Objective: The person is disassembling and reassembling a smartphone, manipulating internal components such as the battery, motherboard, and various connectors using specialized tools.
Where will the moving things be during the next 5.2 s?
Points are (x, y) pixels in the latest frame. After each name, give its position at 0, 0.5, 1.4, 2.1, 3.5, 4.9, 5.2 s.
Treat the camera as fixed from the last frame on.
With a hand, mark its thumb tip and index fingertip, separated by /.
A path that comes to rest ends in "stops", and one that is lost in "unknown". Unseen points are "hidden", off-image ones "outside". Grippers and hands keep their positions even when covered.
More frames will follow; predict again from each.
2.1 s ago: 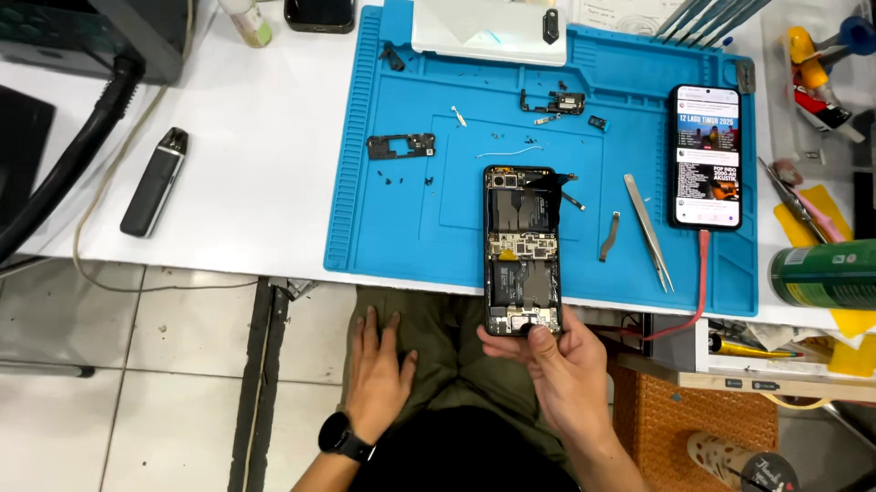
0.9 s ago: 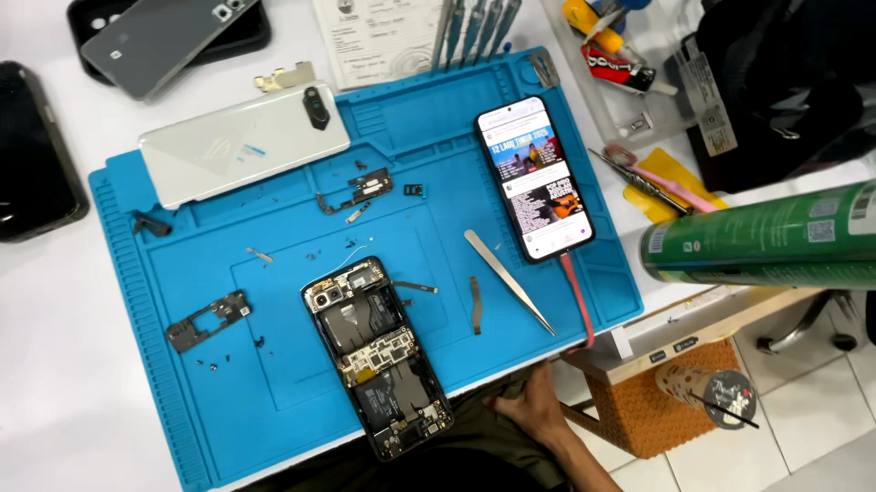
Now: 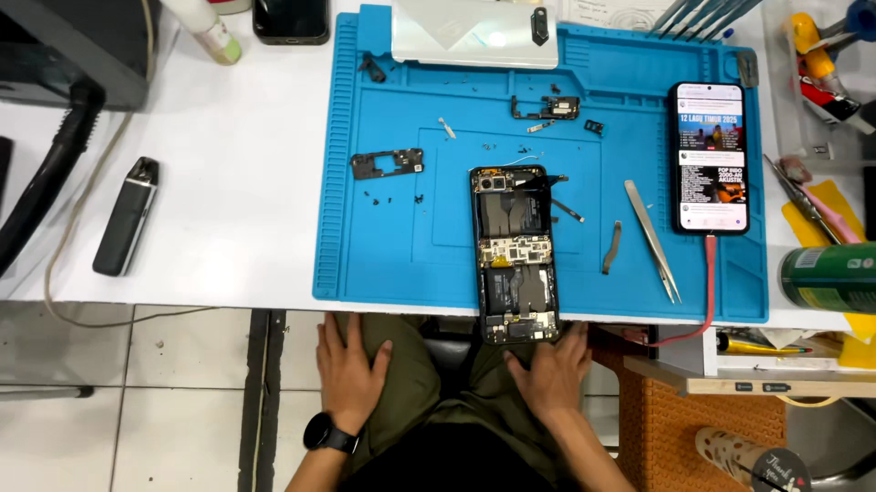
opened black smartphone: (515, 254) (515, 254) (515, 254) (517, 333) (485, 309) (479, 296) (482, 299)
left hand: (386, 344)/(353, 311) (371, 330)/(378, 349) (374, 360)/(379, 363) (372, 377)/(379, 371) (512, 417)/(480, 328) (495, 404)/(492, 350) (498, 407)/(491, 341)
right hand: (507, 354)/(536, 375) (461, 336)/(467, 328) (471, 342)/(473, 325) (501, 414)/(486, 404) (532, 384)/(516, 343) (532, 386)/(507, 351) (531, 384)/(508, 353)

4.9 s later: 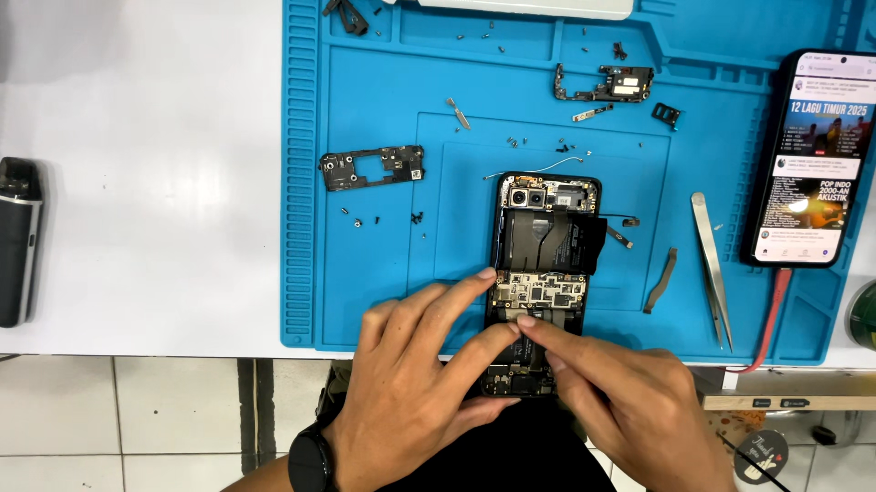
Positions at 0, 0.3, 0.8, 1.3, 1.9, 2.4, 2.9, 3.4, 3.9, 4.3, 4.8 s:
opened black smartphone: (539, 287) (541, 287) (539, 287) (539, 287) (539, 285) (544, 287) (539, 291) (542, 284) (538, 282) (520, 290) (481, 308)
left hand: (522, 402)/(514, 320) (524, 402)/(515, 309) (525, 405)/(516, 314) (535, 404)/(514, 317) (533, 401)/(513, 316) (524, 391)/(510, 314) (530, 390)/(517, 309) (544, 389)/(523, 309) (531, 406)/(514, 315) (509, 444)/(494, 341) (491, 446)/(463, 358)
right hand: (557, 361)/(531, 319) (556, 359)/(532, 321) (593, 363)/(577, 333) (616, 349)/(604, 330) (614, 344)/(602, 325) (614, 338)/(608, 312) (605, 317)/(590, 289) (626, 308)/(616, 284) (584, 391)/(610, 308) (556, 412)/(574, 320) (532, 411)/(539, 330)

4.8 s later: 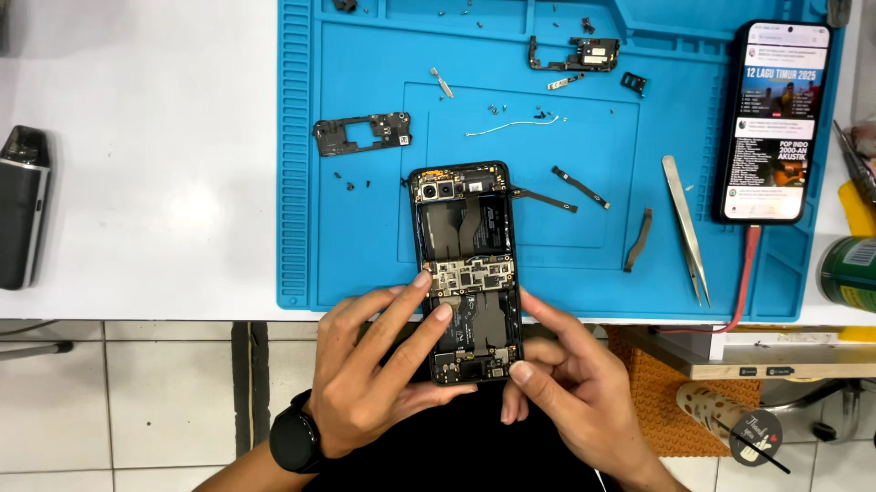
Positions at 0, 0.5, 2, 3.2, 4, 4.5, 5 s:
opened black smartphone: (467, 273) (469, 278) (430, 245) (481, 347) (474, 304) (517, 284) (472, 282)
thin black flex cable: (545, 200) (528, 210) (579, 191) (642, 289) (646, 138) stops
left hand: (475, 389)/(447, 307) (478, 398)/(443, 310) (510, 337)/(466, 236) (516, 459)/(481, 361) (518, 399)/(490, 351) (498, 422)/(445, 373) (417, 317)/(354, 206)
right hand: (517, 368)/(522, 292) (549, 233)/(559, 206) (579, 281)/(574, 255) (613, 314)/(601, 315) (650, 220)/(651, 220) (608, 334)/(577, 294) (575, 252)/(539, 238)

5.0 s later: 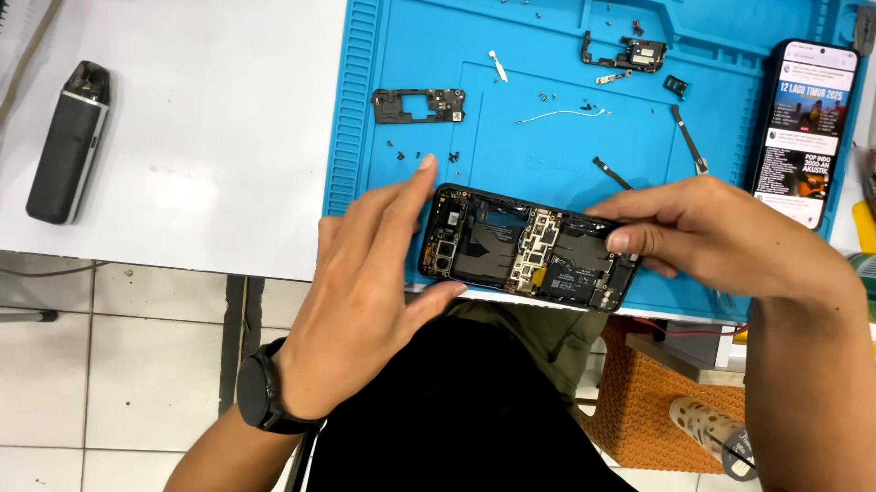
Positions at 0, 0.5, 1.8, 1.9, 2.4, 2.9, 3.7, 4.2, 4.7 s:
opened black smartphone: (531, 250) (526, 234) (534, 213) (536, 219) (537, 234) (533, 243) (540, 233) (534, 231) (530, 231)
left hand: (461, 288)/(425, 168) (465, 281)/(449, 177) (505, 247)/(518, 209) (514, 248)/(537, 243) (499, 203)/(506, 215) (511, 195)/(536, 213) (502, 218)/(521, 206) (510, 254)/(523, 232) (504, 239)/(513, 234)
right hand: (612, 242)/(574, 229) (606, 220)/(604, 203) (621, 296)/(627, 306) (621, 295)/(625, 303) (620, 300)/(625, 300) (628, 286)/(628, 287) (624, 286)/(629, 284) (561, 234)/(567, 220) (546, 238)/(555, 200)

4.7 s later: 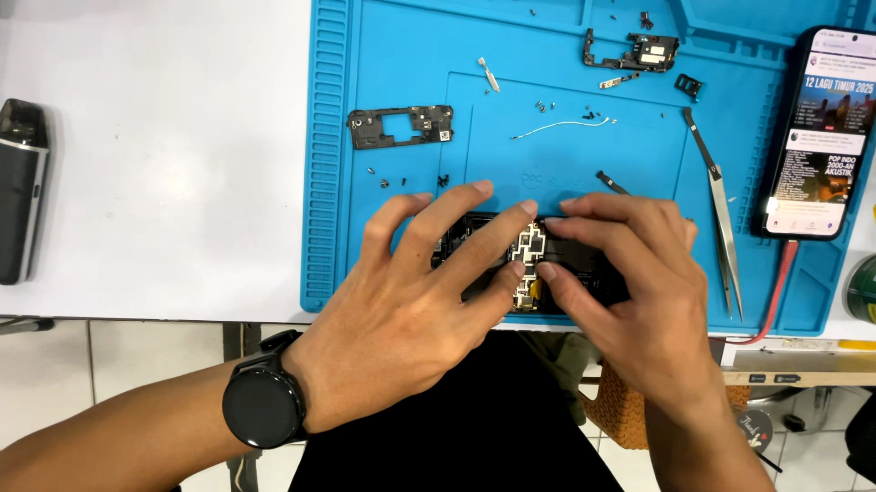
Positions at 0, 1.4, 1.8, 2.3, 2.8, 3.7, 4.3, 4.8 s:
right hand: (543, 265)/(552, 224) (557, 261)/(569, 249) (543, 266)/(552, 215) (546, 263)/(540, 213) (546, 253)/(544, 241) (548, 256)/(556, 283) (540, 254)/(548, 244) (538, 259)/(546, 249)

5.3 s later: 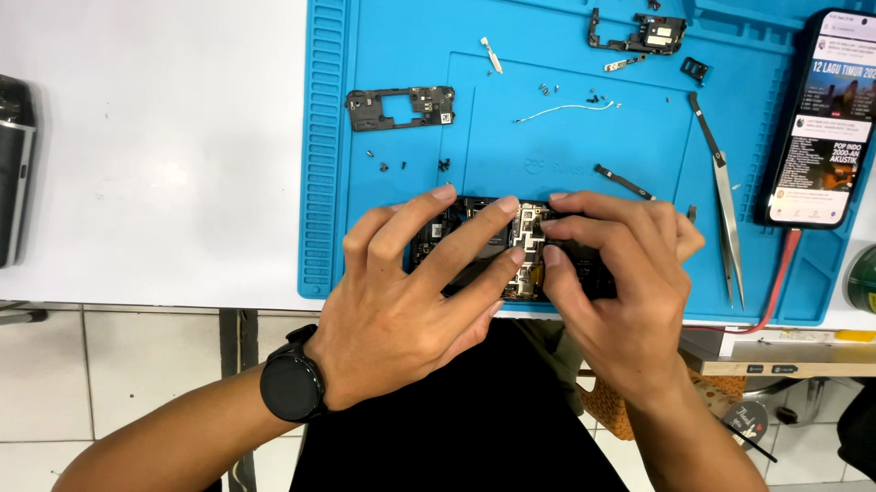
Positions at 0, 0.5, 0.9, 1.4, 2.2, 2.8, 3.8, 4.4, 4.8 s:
opened black smartphone: (528, 249) (528, 249) (526, 249) (525, 250) (527, 250) (531, 250) (525, 242) (533, 245) (551, 255)
left hand: (498, 280)/(512, 261) (497, 288)/(507, 258) (495, 287)/(506, 254) (494, 290)/(502, 255) (501, 285)/(501, 281) (508, 295)/(531, 272) (468, 279)/(487, 289) (495, 292)/(491, 289) (513, 285)/(502, 283)
right hand: (553, 237)/(547, 234) (530, 281)/(533, 262) (539, 266)/(537, 267) (538, 272)/(555, 277) (584, 287)/(554, 274) (590, 293)/(560, 278) (570, 291)/(551, 279) (593, 286)/(557, 278) (605, 301)/(570, 284)

